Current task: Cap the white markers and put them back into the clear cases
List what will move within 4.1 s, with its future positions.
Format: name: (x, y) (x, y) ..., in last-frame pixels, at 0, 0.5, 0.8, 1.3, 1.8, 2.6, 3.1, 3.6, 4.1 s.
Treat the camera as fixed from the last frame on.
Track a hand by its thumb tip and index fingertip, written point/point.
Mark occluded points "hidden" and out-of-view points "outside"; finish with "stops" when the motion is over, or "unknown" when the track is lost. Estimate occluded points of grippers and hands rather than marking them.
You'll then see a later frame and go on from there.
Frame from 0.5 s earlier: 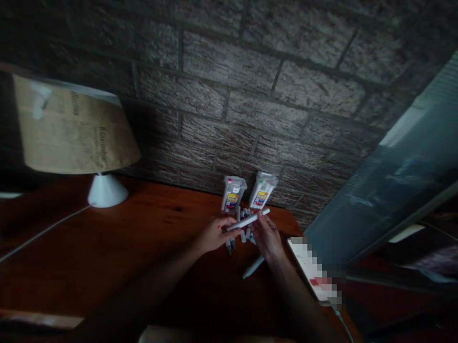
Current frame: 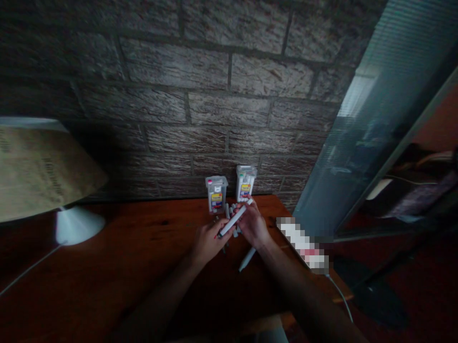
white marker: (233, 220) (247, 227) (252, 229) (246, 222) (245, 213) (220, 184) (213, 187) hidden hidden
white marker cap: (249, 202) (259, 208) (263, 211) (258, 208) (254, 205) hidden hidden hidden hidden
left hand: (232, 228)/(232, 224) (233, 228)/(233, 227) (207, 212)/(209, 218) stops
right hand: (245, 203)/(246, 199) (261, 197)/(257, 209) (262, 199)/(260, 210) (260, 195)/(257, 205) (252, 191)/(251, 201) (217, 174)/(222, 180) (214, 181)/(216, 179) (218, 224)/(217, 219) (217, 236)/(220, 238)

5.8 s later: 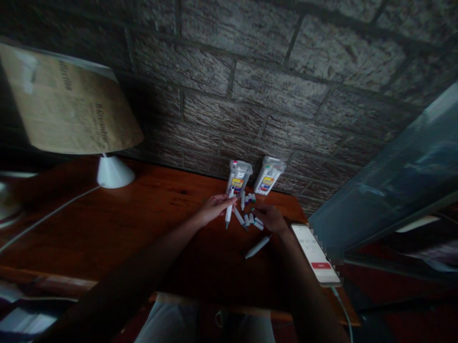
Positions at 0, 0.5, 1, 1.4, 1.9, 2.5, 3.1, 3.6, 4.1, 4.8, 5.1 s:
white marker with green tips: (230, 209) (230, 212) (230, 214) (227, 217) (238, 208) (243, 209) (259, 209) (260, 219) (251, 220) (242, 212) (237, 215)
white cap with green end: (255, 210) (254, 192) (244, 200) (243, 202) (255, 194) (256, 192) (272, 194) (273, 203) (263, 203) (258, 195) (248, 195)
left hand: (239, 197)/(236, 203) (244, 209)/(236, 211) (244, 212)/(235, 212) (246, 218)/(243, 215) (242, 201)/(243, 216) (245, 208)/(245, 215) (236, 190)/(235, 205) (237, 193)/(234, 205) (240, 197)/(235, 205) (243, 212)/(245, 205) (243, 210)/(243, 209)
right hand: (254, 209)/(251, 211) (258, 192)/(257, 191) (247, 199)/(246, 194) (239, 208)/(239, 200) (248, 198)/(250, 190) (247, 200)/(247, 189) (277, 187)/(270, 193) (275, 191)/(271, 203) (263, 194)/(262, 204) (256, 188)/(244, 196) (246, 195)/(236, 200)

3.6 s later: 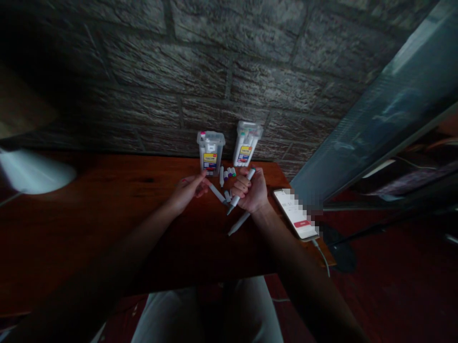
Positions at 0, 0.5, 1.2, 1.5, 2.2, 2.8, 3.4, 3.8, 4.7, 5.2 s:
white marker with green tips: (239, 194) (231, 196) (219, 190) (214, 195) (194, 176) (186, 167) (190, 168) (189, 166) (186, 164) (195, 169)
white cap with green end: (250, 174) (240, 177) (233, 169) (222, 171) (188, 156) (172, 155) (176, 156) (177, 157) (169, 157) (178, 162)
white cap with green end: (233, 172) (233, 172) (233, 172) (233, 172) (233, 172) (233, 172) (237, 175) (239, 166) (220, 172) (217, 173)
left hand: (209, 171)/(209, 184) (213, 175)/(211, 185) (219, 190)/(222, 183) (218, 189)/(220, 187) (197, 168)/(196, 168) (186, 162)/(185, 161) (188, 166)/(187, 162) (186, 164)/(187, 161) (185, 162)/(183, 159) (197, 169)/(194, 165)
right hand: (251, 161)/(249, 175) (240, 167)/(239, 178) (229, 162)/(218, 172) (218, 171)/(210, 179) (231, 177)/(228, 177) (240, 175)/(238, 164) (238, 177)/(231, 176) (237, 171)/(233, 165) (215, 177)/(213, 170) (212, 179)/(212, 172)

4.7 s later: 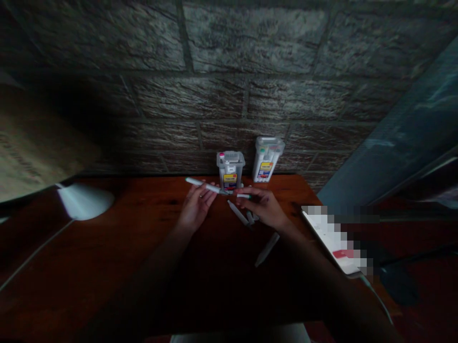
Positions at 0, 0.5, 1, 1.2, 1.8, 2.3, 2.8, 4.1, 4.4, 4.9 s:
white marker with green tips: (208, 187) (217, 192) (232, 191) (241, 191) (242, 193) (243, 194) (256, 190) (267, 197) (274, 200) (273, 199)
white cap with green end: (192, 181) (200, 186) (213, 194) (226, 199) (231, 205) (229, 202) (247, 203) (255, 209) (265, 216) (265, 215)
white cap with green end: (243, 196) (240, 197) (259, 186) (263, 179) (260, 174) (263, 179) (272, 172) (284, 179) stops
left hand: (207, 184)/(205, 182) (219, 193)/(215, 187) (223, 193)/(224, 190) (232, 201)/(231, 196) (238, 208)/(237, 199) (235, 204)/(233, 199) (237, 207)/(237, 206) (230, 202)/(231, 209) stops
right hand: (238, 202)/(235, 193) (235, 203)/(234, 195) (246, 192)/(245, 185) (255, 184)/(257, 173) (254, 183)/(261, 164) (262, 179)/(263, 171) (266, 177)/(272, 166) (289, 170)/(283, 177) stops

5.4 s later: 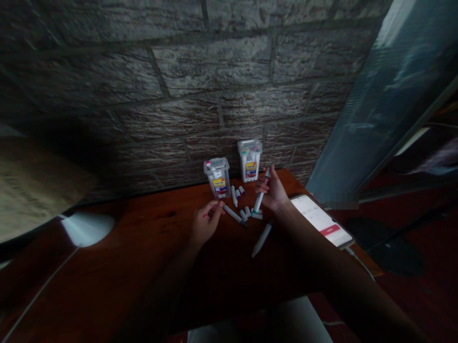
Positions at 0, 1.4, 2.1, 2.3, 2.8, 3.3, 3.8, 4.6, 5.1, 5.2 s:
white marker with green tips: (261, 193) (259, 197) (251, 194) (251, 184) (225, 149) (218, 164) (216, 175) hidden hidden hidden
white cap with green end: (257, 207) (254, 212) (245, 208) (242, 195) (214, 164) hidden hidden hidden hidden hidden
white cap with green end: (268, 172) (266, 177) (260, 177) (261, 174) (238, 131) hidden hidden hidden hidden hidden
white marker: (234, 214) (234, 214) (234, 214) (234, 214) (234, 214) (234, 214) (235, 219) (224, 211) (222, 202) (222, 203)
white marker: (262, 240) (262, 240) (262, 240) (262, 240) (262, 240) (262, 240) (262, 240) (276, 226) (262, 200) (261, 203)
left hand: (222, 203)/(224, 209) (224, 204)/(226, 209) (224, 204)/(225, 211) (222, 203)/(224, 209) (218, 200)/(223, 205) (219, 202)/(224, 202) (234, 220)/(242, 218) (226, 212)/(223, 215) (219, 204)/(226, 201) (218, 204)/(225, 200)
right hand: (270, 162)/(266, 170) (265, 168)/(264, 177) (261, 164)/(260, 173) (262, 160)/(259, 170) (219, 136)/(227, 138) (216, 162)/(221, 159) (216, 164)/(220, 168) (274, 223)/(280, 210) (263, 197)/(265, 201) (261, 195)/(260, 197)

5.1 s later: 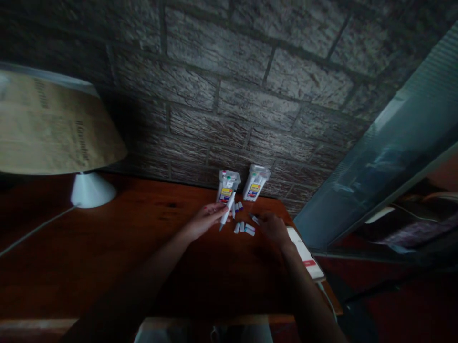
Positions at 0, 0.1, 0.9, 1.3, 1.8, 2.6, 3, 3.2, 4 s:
white marker cap: (250, 232) (250, 232) (250, 232) (250, 232) (250, 232) (251, 228) (246, 241) (247, 244) (221, 255)
right hand: (259, 219)/(258, 223) (259, 216)/(256, 218) (249, 225)/(251, 221) (251, 227)/(251, 225) (250, 228)/(250, 226) (252, 220)/(253, 220) (242, 235)/(242, 236) (241, 237)/(241, 238) (249, 226)/(246, 223)

